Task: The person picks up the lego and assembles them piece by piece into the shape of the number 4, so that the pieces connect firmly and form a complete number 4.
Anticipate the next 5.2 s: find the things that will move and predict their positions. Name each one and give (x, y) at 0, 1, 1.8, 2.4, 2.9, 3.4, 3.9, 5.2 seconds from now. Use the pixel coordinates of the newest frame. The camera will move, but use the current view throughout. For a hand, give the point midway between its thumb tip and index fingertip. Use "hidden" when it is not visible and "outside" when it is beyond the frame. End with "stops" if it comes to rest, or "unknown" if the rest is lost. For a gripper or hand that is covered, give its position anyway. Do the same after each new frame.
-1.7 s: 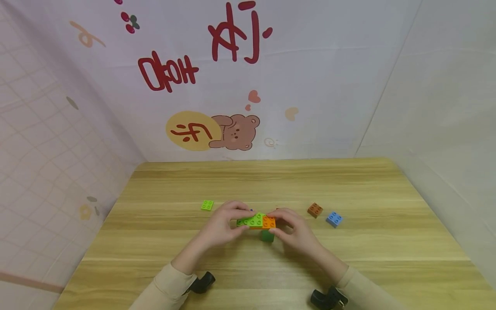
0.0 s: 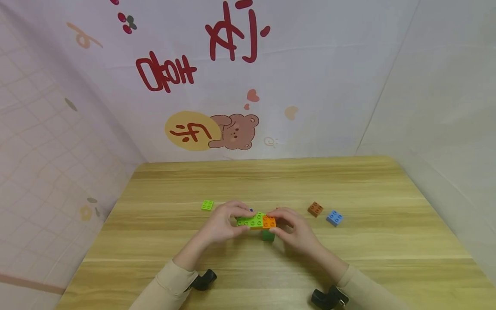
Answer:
left hand: (253, 223) (253, 223) (253, 222) (253, 223) (253, 222) (254, 221) (253, 219) (210, 198)

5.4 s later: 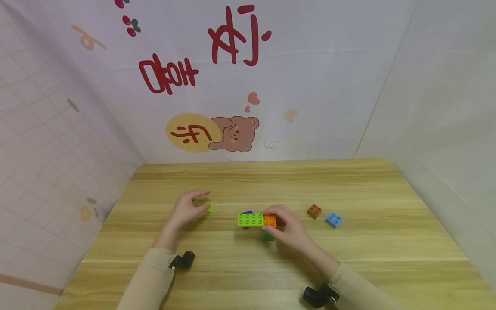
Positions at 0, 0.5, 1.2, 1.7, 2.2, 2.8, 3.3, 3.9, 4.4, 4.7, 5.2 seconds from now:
small lime green square lego piece: (208, 206) (208, 206) (207, 207) (208, 208) (218, 212) (235, 219) hidden hidden hidden hidden hidden
left hand: (209, 200) (209, 204) (209, 207) (209, 209) (219, 213) (238, 222) (243, 224) stops

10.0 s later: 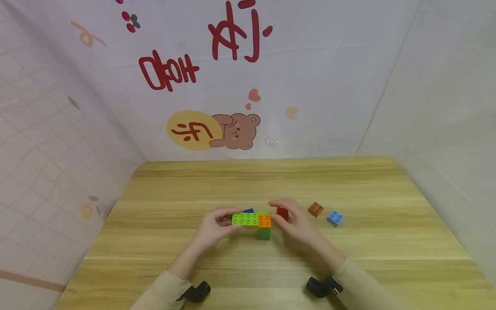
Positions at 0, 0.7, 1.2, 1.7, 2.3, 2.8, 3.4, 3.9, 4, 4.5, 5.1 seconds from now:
lime, orange and green lego assembly: (254, 223) (246, 225) (244, 224) (244, 223) (246, 223) stops
small lime green square lego piece: (261, 214) (261, 214) (261, 214) (262, 216) (269, 207) (265, 212) (259, 219) stops
right hand: (270, 212) (265, 216) (263, 218) (264, 219) (272, 210) (267, 216) (261, 221) stops

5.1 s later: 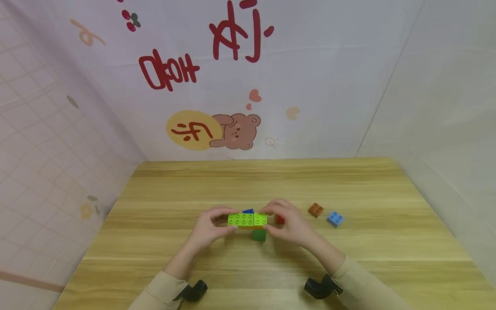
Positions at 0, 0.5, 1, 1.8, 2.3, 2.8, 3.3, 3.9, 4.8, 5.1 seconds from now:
red square lego brick: (280, 219) (280, 219) (280, 219) (280, 219) (280, 219) (280, 219) (280, 219) (280, 219) (283, 210) (281, 204)
right hand: (261, 222) (262, 222) (262, 222) (262, 223) (270, 220) (283, 215) (285, 214) (283, 213) (285, 210) (284, 203)

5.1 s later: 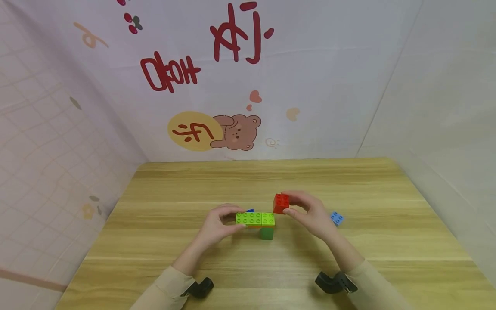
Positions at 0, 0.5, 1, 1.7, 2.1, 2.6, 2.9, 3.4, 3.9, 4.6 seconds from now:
red square lego brick: (281, 203) (274, 207) stops
right hand: (285, 203) (277, 208) (276, 208) stops

